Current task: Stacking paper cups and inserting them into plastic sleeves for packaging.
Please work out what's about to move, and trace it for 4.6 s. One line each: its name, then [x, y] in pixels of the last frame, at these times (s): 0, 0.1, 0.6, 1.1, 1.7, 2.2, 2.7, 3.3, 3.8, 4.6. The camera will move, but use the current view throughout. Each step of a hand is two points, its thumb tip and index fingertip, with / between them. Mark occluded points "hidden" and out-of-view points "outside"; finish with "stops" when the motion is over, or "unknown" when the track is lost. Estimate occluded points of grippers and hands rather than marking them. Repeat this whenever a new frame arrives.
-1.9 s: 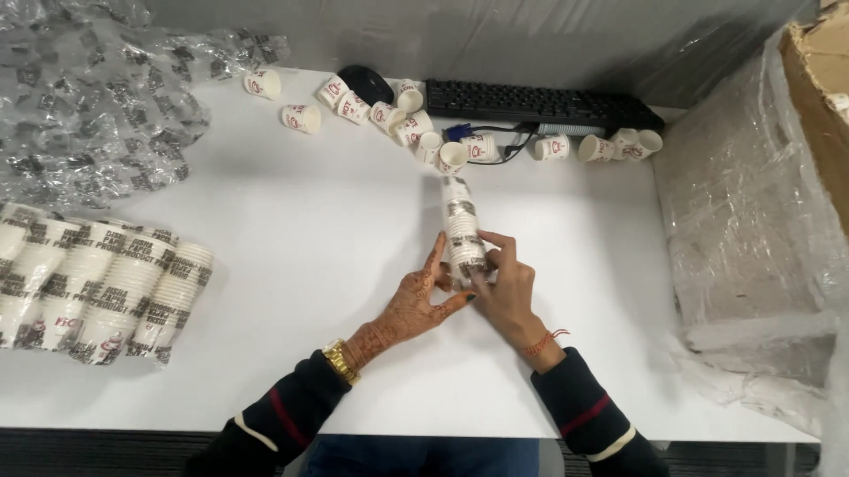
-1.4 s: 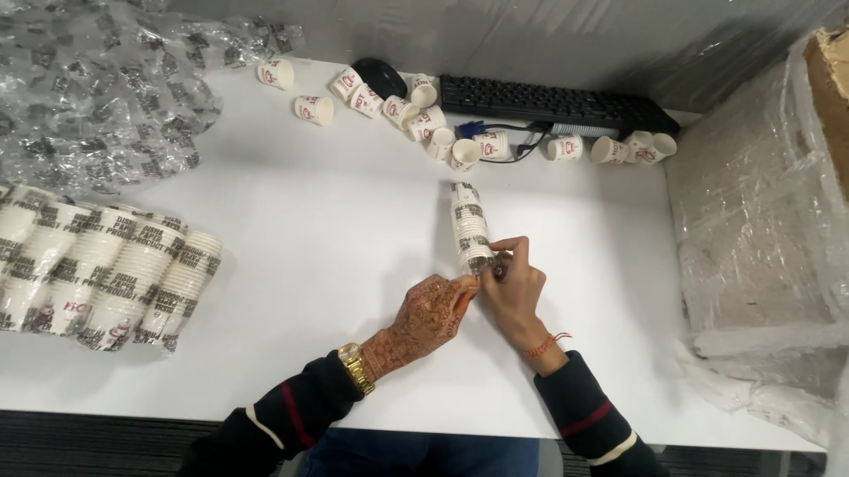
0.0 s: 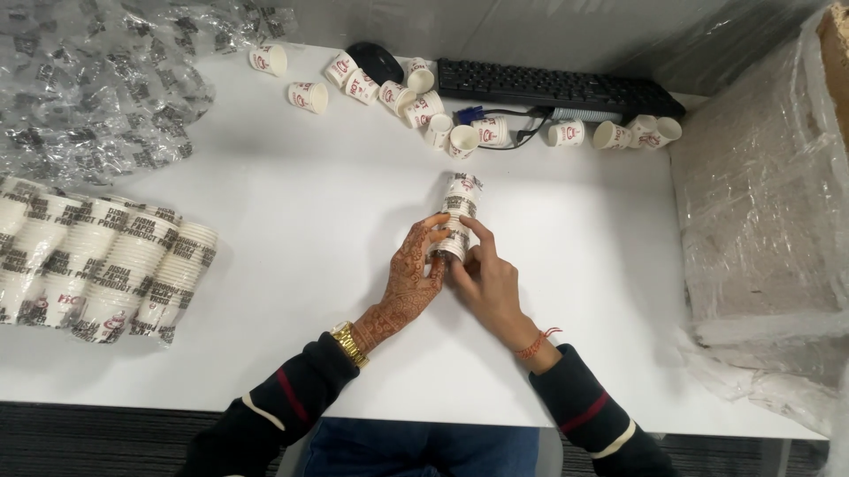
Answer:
stack of paper cups in plastic sleeve: [456, 219] [454, 218] [458, 223] [479, 218] [389, 173] [163, 278] [202, 270] [206, 289] stops
white paper cup with red print: [462, 142] [462, 142] [462, 142] [462, 142] [462, 142] [462, 142] [462, 142] [462, 142] [462, 142] [480, 238]
left hand: [449, 261]/[449, 231] [454, 265]/[453, 231] [446, 269]/[448, 257] [466, 296]/[459, 253] [392, 218]/[362, 175] [213, 275]/[143, 249] [256, 248]/[211, 212] [466, 290]/[463, 247] [473, 206]/[474, 168] [475, 210]/[484, 204]
right hand: [454, 260]/[464, 221] [458, 257]/[468, 216] [450, 268]/[479, 241] [473, 265]/[485, 231] [436, 269]/[475, 218] [438, 263]/[459, 217] [442, 263]/[453, 221] [465, 252]/[471, 219] [512, 225]/[513, 213] [464, 257]/[478, 226]

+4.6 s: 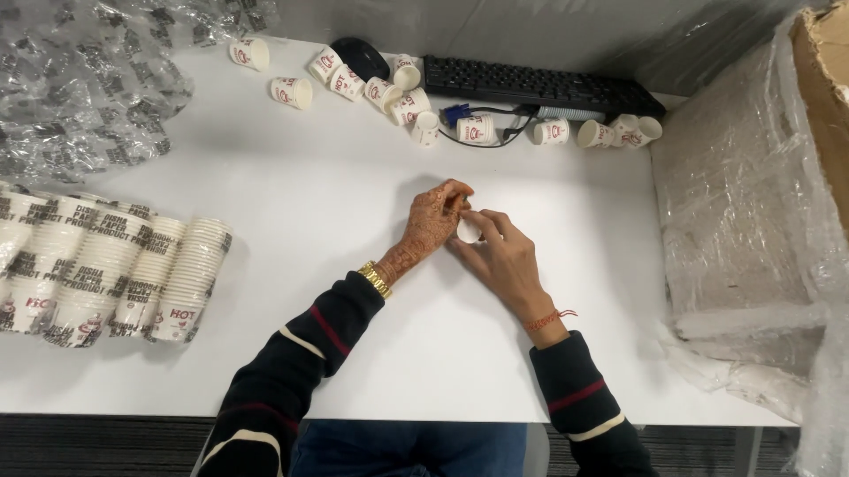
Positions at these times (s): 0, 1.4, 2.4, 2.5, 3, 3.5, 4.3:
white paper cup with red print: [468, 228] [451, 256] stops
white paper cup with red print: [424, 129] [452, 243] [447, 246] stops
short stack of nested paper cups: [409, 106] [409, 106] [427, 176] [430, 193] [449, 217] [449, 211] [440, 209]
left hand: [463, 200]/[472, 194] [459, 256]/[448, 226] [425, 177]/[426, 150] [429, 195]/[433, 178] [454, 234]/[454, 206] [449, 220]/[450, 198] [441, 211]/[444, 192]
right hand: [453, 245]/[467, 214] [438, 266]/[452, 222] [452, 248]/[467, 209] [474, 229]/[478, 199] [462, 233]/[469, 206] [463, 230]/[473, 202] [463, 237]/[478, 204]

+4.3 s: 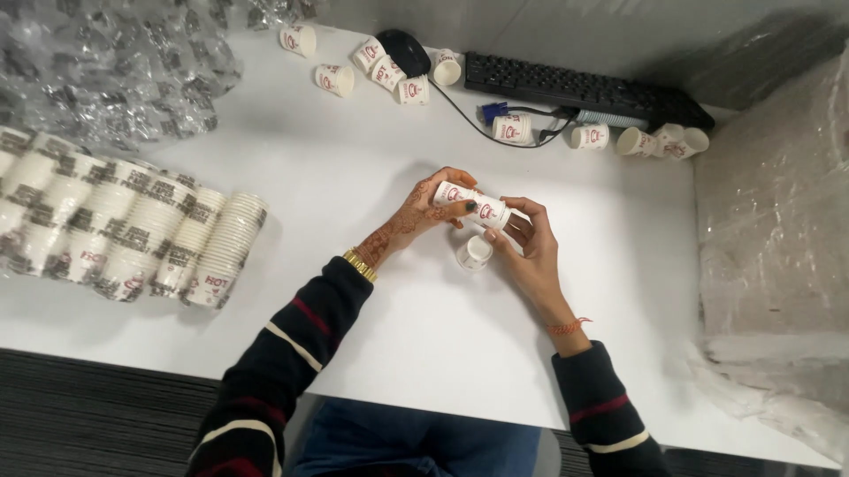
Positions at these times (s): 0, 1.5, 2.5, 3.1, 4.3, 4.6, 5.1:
short stack of nested paper cups: [470, 204] [450, 201] [448, 204] [463, 218] [464, 224] [480, 236] [477, 239]
white paper cup with red print: [492, 212] [468, 256] [470, 256] [467, 259] [467, 259] hidden hidden
left hand: [471, 206]/[475, 188] [459, 200]/[459, 190] [466, 202]/[469, 192] [481, 232]/[485, 203] [470, 230]/[477, 218] [483, 254]/[501, 232] [489, 257]/[500, 235]
right hand: [490, 233]/[509, 202] [464, 288]/[467, 240] [464, 279]/[468, 237] [472, 245]/[487, 215] [565, 213]/[535, 214] [569, 213]/[546, 206] [558, 212]/[541, 202]

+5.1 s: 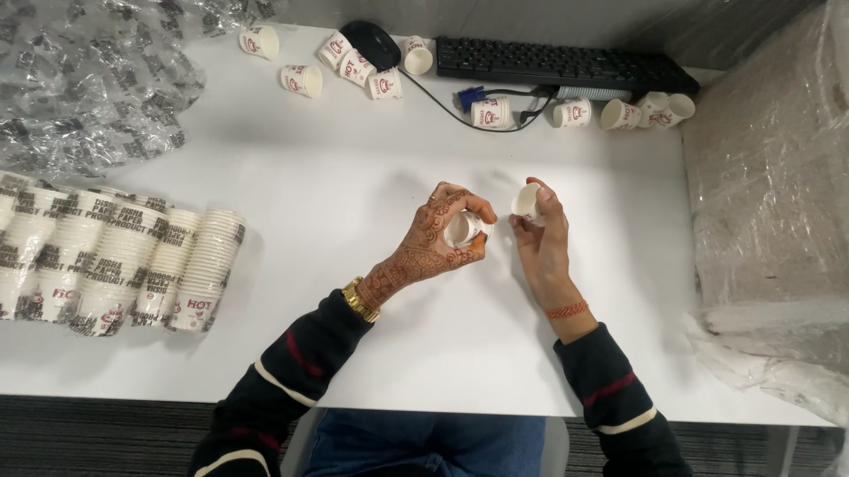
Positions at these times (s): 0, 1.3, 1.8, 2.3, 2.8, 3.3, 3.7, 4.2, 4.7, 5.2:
short stack of nested paper cups: [463, 231] [461, 237] [452, 235] [451, 249] [451, 249] [451, 249] [451, 249] [451, 249] [445, 249] [454, 250]
white paper cup with red print: [529, 203] [468, 229] [462, 229] [463, 242] [463, 242] [463, 242] [463, 242] hidden hidden hidden
white paper cup with red print: [301, 80] [301, 80] [301, 80] [435, 172] [475, 206] [461, 197] [451, 187] [454, 189] [456, 191] [458, 196]
white paper cup with red print: hidden hidden hidden hidden hidden [493, 198] [488, 225] [473, 240] [456, 243] [456, 246]
left hand: [480, 244]/[489, 222] [437, 186]/[424, 143] [346, 109]/[303, 82] [425, 180]/[428, 175] [457, 212]/[459, 197] [451, 198]/[454, 186] [444, 192]/[432, 166] [447, 195]/[442, 165] [448, 197]/[447, 170] [446, 192]/[455, 173]
right hand: [546, 192]/[529, 183] [452, 244]/[466, 195] [449, 246]/[463, 207] [481, 224]/[480, 195] [486, 210]/[494, 192] [497, 208]/[510, 189] [488, 225]/[503, 202] [467, 247]/[486, 219] [450, 254]/[465, 222] [473, 234]/[487, 203]

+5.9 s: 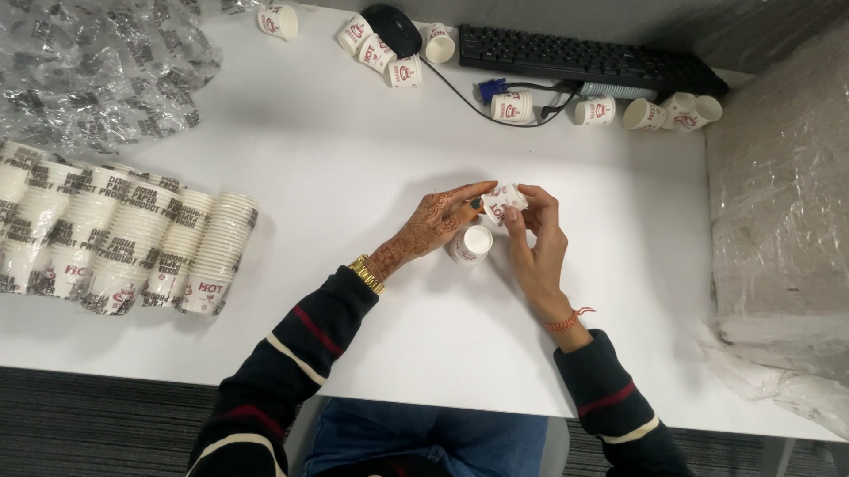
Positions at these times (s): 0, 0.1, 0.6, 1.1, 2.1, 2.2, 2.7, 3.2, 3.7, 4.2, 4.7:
short stack of nested paper cups: [470, 245] [470, 245] [459, 245] [460, 239] [463, 236] [463, 236] [463, 236] [463, 236] [463, 236] [474, 229] [482, 228]
white paper cup with red print: [503, 203] [513, 207] [464, 236] [463, 233] [464, 232] [464, 232] [464, 232] [464, 232] hidden hidden hidden
white paper cup with red print: [405, 72] [405, 72] [405, 72] [405, 72] [436, 125] [447, 150] [471, 196] [446, 170] [480, 214] [482, 215] [492, 225]
left hand: [479, 213]/[492, 183] [476, 206]/[492, 182] [472, 194]/[495, 205] [434, 142]/[427, 118] [455, 134]/[438, 109] [466, 155]/[456, 137] [485, 207]/[480, 175] [459, 184]/[466, 173] [489, 243]/[500, 212] [496, 241]/[486, 205] [499, 258]/[492, 208]
right hand: [512, 211]/[521, 190] [518, 215]/[526, 194] [459, 254]/[470, 222] [455, 258]/[471, 220] [468, 247]/[486, 208] [491, 230]/[501, 197] [490, 223]/[490, 211] [538, 204]/[525, 203] [545, 198]/[525, 205] [554, 195]/[532, 208] [537, 196]/[537, 192]

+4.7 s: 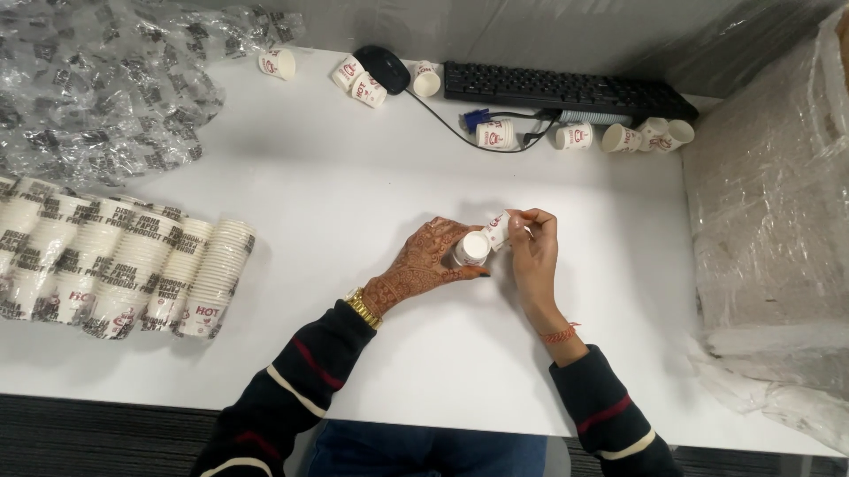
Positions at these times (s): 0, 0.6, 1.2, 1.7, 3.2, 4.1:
short stack of nested paper cups: [467, 252] [456, 227] [460, 225] [468, 244] [468, 254] [469, 251]
white paper cup with red print: [472, 248] [459, 222] [462, 221] hidden hidden hidden
white paper cup with red print: [499, 229] [500, 231] [496, 228] [487, 239] [472, 249] [472, 246]
white paper cup with red print: [367, 90] [367, 90] [367, 90] [367, 90] [364, 92] [371, 120]
left hand: [483, 280]/[476, 232] [471, 246]/[451, 208] [472, 246]/[462, 211] [475, 266]/[469, 223] [385, 120]/[379, 84] [381, 128]/[363, 107]
right hand: [516, 220]/[518, 216] [491, 232]/[521, 207] [476, 241]/[498, 206] [470, 250]/[485, 219] [447, 270]/[468, 240] [448, 269]/[469, 239]

